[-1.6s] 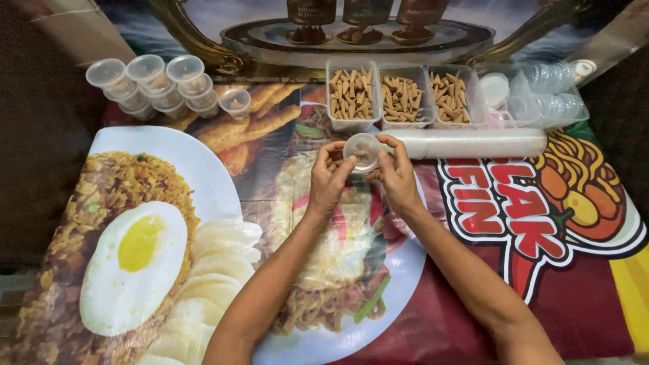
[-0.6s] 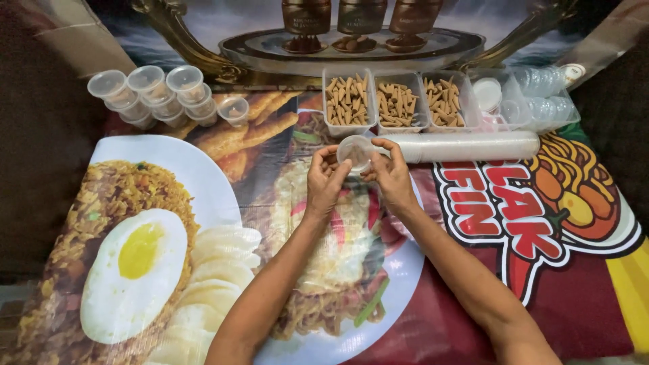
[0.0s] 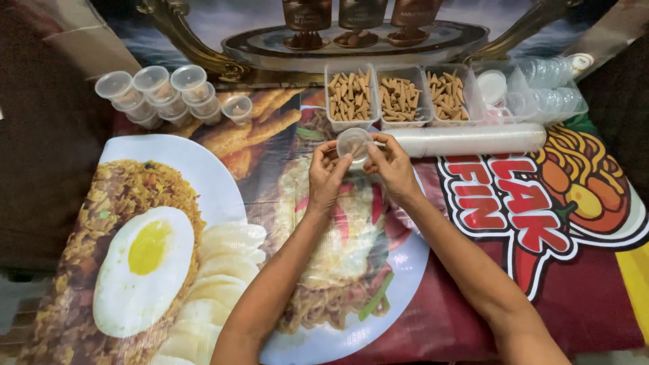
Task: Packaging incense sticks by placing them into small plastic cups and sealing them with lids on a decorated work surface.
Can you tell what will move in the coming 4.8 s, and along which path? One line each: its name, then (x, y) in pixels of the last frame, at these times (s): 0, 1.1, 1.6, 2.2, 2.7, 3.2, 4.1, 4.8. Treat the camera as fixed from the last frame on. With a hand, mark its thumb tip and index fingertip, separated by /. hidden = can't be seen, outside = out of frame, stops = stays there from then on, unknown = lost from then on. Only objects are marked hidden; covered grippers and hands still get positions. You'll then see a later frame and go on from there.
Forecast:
lidded clear plastic cup of incense cones: (354, 146) (355, 150) (356, 150) (355, 152) (356, 151) (366, 150) (346, 162) (347, 164)
left hand: (352, 156)/(339, 141) (351, 156)/(339, 143) (350, 156)/(338, 141) (349, 156)/(337, 143) (350, 156)/(338, 144) (360, 166)/(345, 137) (351, 185)/(333, 157) (355, 190)/(334, 145)
right hand: (371, 145)/(371, 135) (364, 158)/(370, 140) (373, 147)/(371, 137) (366, 154)/(370, 138) (367, 157)/(372, 140) (377, 144)/(375, 136) (362, 169)/(366, 147) (371, 166)/(369, 155)

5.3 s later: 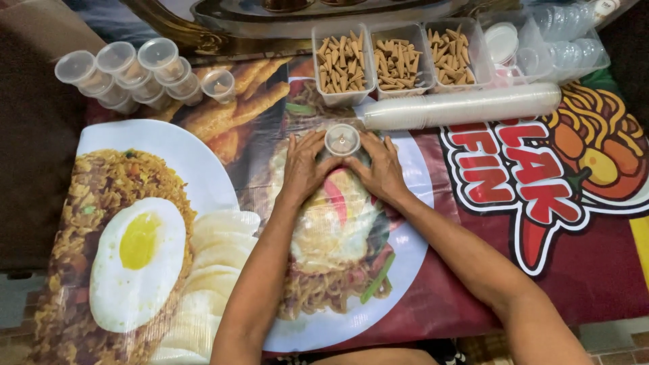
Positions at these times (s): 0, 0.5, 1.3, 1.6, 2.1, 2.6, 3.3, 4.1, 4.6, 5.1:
lidded clear plastic cup of incense cones: (342, 140) (342, 140) (309, 123) (247, 84) (218, 72) (216, 74) stops
left hand: (347, 162)/(334, 136) (343, 160)/(333, 138) (313, 144)/(303, 123) (257, 107)/(243, 88) (229, 92)/(212, 80) (229, 96)/(212, 86) (308, 127)/(304, 121) (354, 166)/(354, 158) (355, 166)/(354, 159) (379, 139)/(381, 104)
right hand: (346, 159)/(351, 135) (346, 161)/(352, 136) (314, 142)/(315, 121) (256, 100)/(254, 79) (230, 85)/(225, 65) (235, 87)/(231, 71) (312, 148)/(306, 130) (377, 164)/(376, 157) (377, 164)/(376, 155) (380, 154)/(392, 118)

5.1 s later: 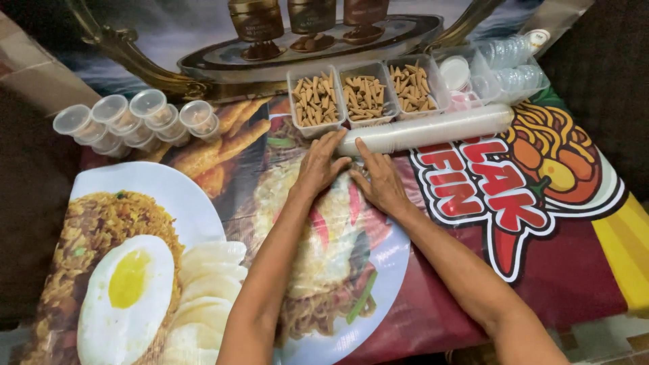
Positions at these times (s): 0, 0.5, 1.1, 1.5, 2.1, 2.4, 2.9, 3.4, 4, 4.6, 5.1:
small clear plastic cup: (345, 145) (348, 145) (332, 168) stops
left hand: (350, 161)/(347, 130) (354, 158)/(349, 130) (339, 186)/(330, 163) (335, 185)/(329, 183) (334, 189)/(321, 155) stops
right hand: (352, 174)/(357, 141) (360, 169)/(371, 138) (344, 177)/(345, 152) (342, 181)/(342, 161) (344, 176)/(343, 159) (346, 179)/(345, 160) (345, 177)/(346, 159) (414, 93)/(415, 81) (415, 101)/(418, 92) (413, 102)/(413, 95) (370, 129)/(370, 122)

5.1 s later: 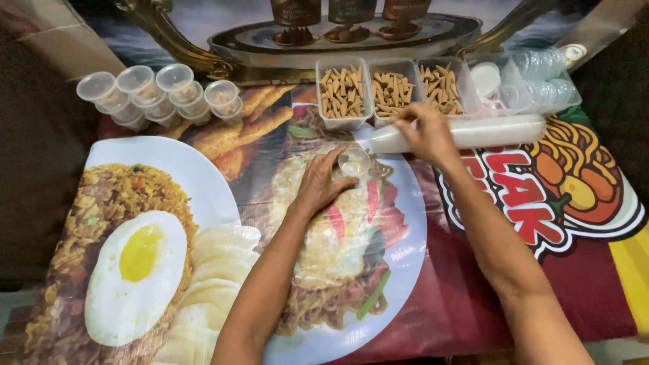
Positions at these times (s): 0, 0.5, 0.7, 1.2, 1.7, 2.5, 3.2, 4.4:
brown incense cone: (396, 121) (355, 164) stops
brown incense cone: hidden hidden hidden hidden hidden hidden (405, 96) (354, 166)
right hand: (398, 127)/(398, 120) (370, 162)/(366, 149) (369, 167)/(369, 149) (366, 170)/(368, 154) (404, 96)/(405, 89) (404, 94)/(405, 94) (402, 100)/(402, 93) (364, 171)/(367, 155)

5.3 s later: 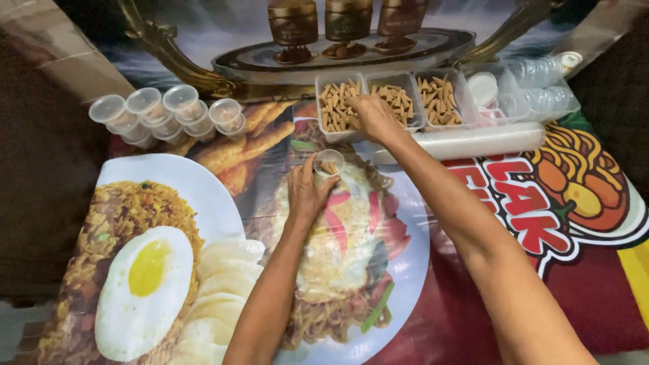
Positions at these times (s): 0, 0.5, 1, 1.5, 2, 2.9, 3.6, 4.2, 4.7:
small clear plastic cup: (329, 164) (329, 163) (337, 167) (346, 169) (348, 171) (329, 165) (329, 165) (335, 169) (355, 175)
left hand: (338, 183)/(317, 154) (340, 182)/(317, 153) (346, 190)/(329, 157) (347, 190)/(334, 152) (353, 192)/(337, 155) (338, 184)/(317, 154) (338, 184)/(316, 154) (346, 190)/(329, 156) (353, 195)/(343, 158)
right hand: (349, 119)/(350, 112) (343, 128)/(346, 121) (345, 154)/(346, 147) (366, 173)/(360, 161) (363, 181)/(365, 167) (351, 123)/(352, 109) (343, 110)/(341, 101) (344, 171)/(343, 167) (370, 187)/(366, 164)

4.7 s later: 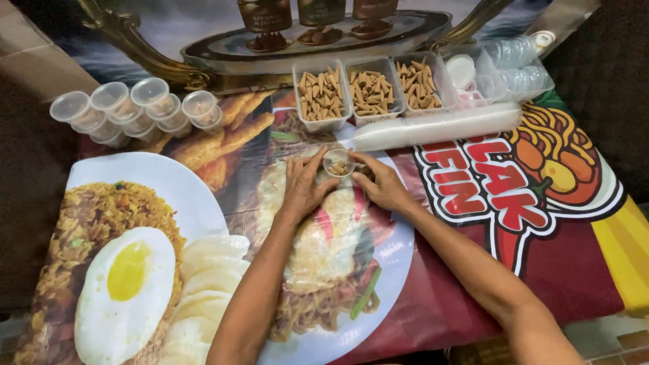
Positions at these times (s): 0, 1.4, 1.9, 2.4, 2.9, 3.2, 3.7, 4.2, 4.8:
round clear plastic lid: hidden hidden hidden hidden (457, 73) (370, 126) (338, 154) stops
left hand: (337, 184)/(325, 147) (345, 181)/(328, 148) (344, 180)/(326, 148) (343, 181)/(327, 148) (342, 179)/(325, 147) (342, 177)/(315, 139) (325, 159)/(321, 149) stops
right hand: (354, 174)/(348, 151) (379, 152)/(380, 131) (460, 97)/(468, 83) (464, 103)/(468, 87) (470, 66)/(473, 65) (381, 133)/(383, 127) (353, 157)/(354, 147) (351, 153)/(347, 150) (350, 152)/(347, 145)

